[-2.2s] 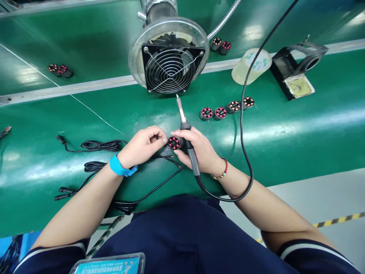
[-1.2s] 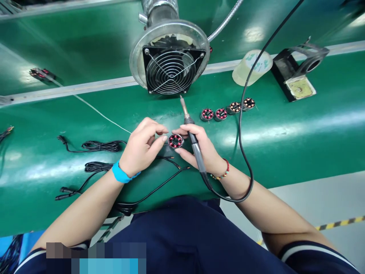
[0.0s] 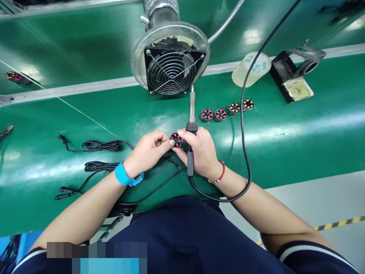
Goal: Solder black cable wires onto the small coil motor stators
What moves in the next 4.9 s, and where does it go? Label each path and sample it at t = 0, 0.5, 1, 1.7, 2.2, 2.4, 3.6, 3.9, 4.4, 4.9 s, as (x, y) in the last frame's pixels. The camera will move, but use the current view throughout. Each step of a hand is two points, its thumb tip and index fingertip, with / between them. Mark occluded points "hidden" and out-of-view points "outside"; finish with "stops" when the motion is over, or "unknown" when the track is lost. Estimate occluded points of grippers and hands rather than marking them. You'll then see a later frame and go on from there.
soldering iron: (191, 139) (191, 139) (188, 141) (186, 142) (197, 138) (203, 137) (195, 140) (207, 145) (235, 151) (235, 150)
left hand: (175, 141)/(165, 148) (171, 140)/(167, 143) (165, 135)/(167, 134) (170, 134)/(169, 139) (169, 158)/(169, 157) (169, 144)/(167, 145) (177, 143)/(173, 147) (170, 135)/(169, 138) stops
right hand: (173, 146)/(178, 132) (173, 145)/(181, 126) (176, 145)/(176, 127) (177, 145)/(175, 128) (188, 140)/(185, 122) (186, 139)/(189, 121) (178, 143)/(181, 126) (189, 136)/(187, 122) (197, 139)/(194, 136) (197, 137)/(195, 135)

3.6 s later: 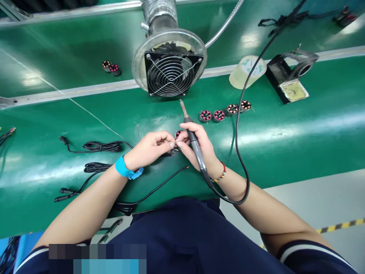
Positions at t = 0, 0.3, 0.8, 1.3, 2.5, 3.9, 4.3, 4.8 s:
soldering iron: (193, 140) (206, 144) (232, 150) (232, 149) (188, 140) (190, 142) (196, 142) (248, 151)
left hand: (177, 143)/(172, 147) (170, 135)/(168, 139) (168, 135)/(169, 138) (168, 134)/(168, 138) (169, 133)/(169, 138) (169, 139)/(169, 141) (169, 141)/(169, 143) (169, 142)/(170, 144)
right hand: (177, 143)/(180, 126) (188, 136)/(186, 122) (195, 139)/(193, 136) (196, 137)/(194, 135) (178, 136)/(173, 123) (177, 140)/(175, 124) (184, 137)/(181, 125) (201, 142)/(201, 140)

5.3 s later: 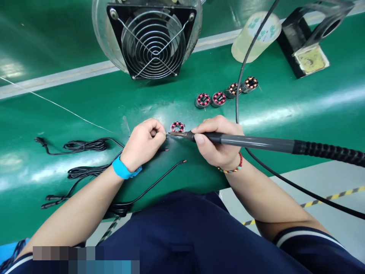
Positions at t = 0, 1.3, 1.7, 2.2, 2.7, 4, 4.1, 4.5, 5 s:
soldering iron: (254, 142) (181, 138) (189, 136) (190, 128) (195, 133) (236, 149) (236, 149) (214, 137) (185, 137)
right hand: (193, 134)/(194, 134) (170, 136)/(163, 122) (170, 132)/(166, 117) (184, 137)/(172, 112) (177, 129)/(174, 109) (191, 136)/(193, 137) (191, 136)/(192, 137) (183, 130)/(181, 112) (172, 131)/(164, 115)

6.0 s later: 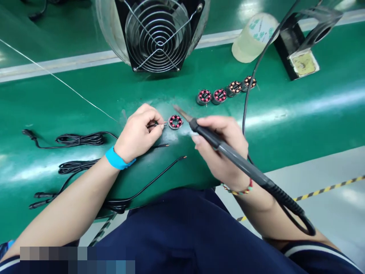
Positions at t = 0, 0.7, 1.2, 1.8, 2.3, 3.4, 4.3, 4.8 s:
soldering iron: (234, 157) (227, 164) (230, 165) (229, 165) (224, 163) (187, 127) (181, 131) (179, 128)
red coil stator: (175, 122) (175, 122) (175, 122) (175, 122) (175, 122) (175, 122) (173, 127) (164, 121)
bundled black cable: (83, 139) (88, 138) (88, 138) (88, 138) (87, 138) (86, 138) (86, 138) (75, 138)
left hand: (160, 125)/(162, 126) (162, 126)/(164, 128) (162, 127)/(164, 129) (162, 127)/(164, 128) (161, 126)/(163, 127) (165, 125)/(168, 120) (162, 121)/(158, 128) (157, 120)/(158, 127)
right hand: (194, 138)/(199, 123) (192, 150)/(199, 140) (193, 150)/(201, 141) (194, 149)/(201, 141) (192, 149)/(199, 137) (176, 124)/(171, 105) (171, 131)/(165, 109) (169, 124)/(164, 106)

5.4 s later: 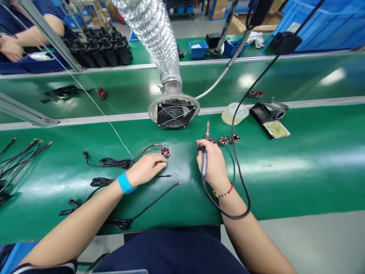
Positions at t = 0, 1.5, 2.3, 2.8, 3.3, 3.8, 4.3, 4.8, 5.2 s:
soldering iron: (205, 155) (181, 168) (184, 165) (182, 167) (186, 164) (189, 164) (187, 167) stops
red coil stator: (165, 152) (166, 137) stops
left hand: (166, 160)/(167, 163) (169, 156)/(165, 159) (171, 165)/(169, 167) (167, 156)/(167, 157) (168, 175)/(166, 172) (170, 166)/(167, 167) (171, 167)/(168, 167) (171, 162)/(166, 166) (172, 164)/(169, 167)
right hand: (200, 152)/(196, 142) (173, 168)/(171, 154) (171, 166)/(175, 152) (173, 167)/(172, 153) (184, 164)/(177, 150) (176, 163)/(178, 148) (173, 167)/(175, 154) (174, 166)/(178, 151) (175, 164)/(177, 151)

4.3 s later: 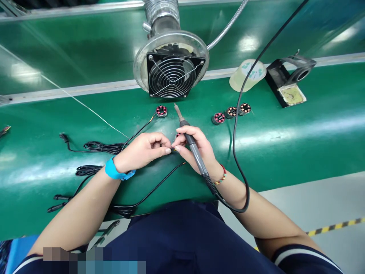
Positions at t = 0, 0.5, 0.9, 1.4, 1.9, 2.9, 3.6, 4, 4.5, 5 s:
soldering iron: (193, 148) (195, 144) (193, 147) (199, 146) (228, 155) (225, 157) (185, 144) (192, 143) (219, 140) (225, 134)
bundled black cable: (90, 170) (90, 170) (91, 170) (90, 170) (90, 170) (88, 170) (90, 170) (94, 169) (108, 168) (108, 168)
pair of coil stators: (231, 53) (231, 53) (231, 53) (231, 53) (231, 53) (231, 53) (231, 53) (231, 53) (111, 55) (106, 30)
left hand: (172, 148)/(168, 149) (172, 142)/(166, 147) (173, 144)/(169, 149) (168, 137)/(166, 142) (166, 138)/(166, 143) (166, 137)/(165, 141) (169, 136)/(166, 141) (162, 132)/(162, 136) (123, 70)/(106, 60) (121, 47)/(111, 57)
right hand: (175, 148)/(177, 132) (175, 146)/(181, 128) (177, 145)/(179, 128) (185, 137)/(184, 121) (194, 142)/(192, 141) (191, 142)/(190, 138) (175, 137)/(171, 124) (183, 134)/(180, 120) (205, 128)/(209, 110) (214, 123)/(220, 104)

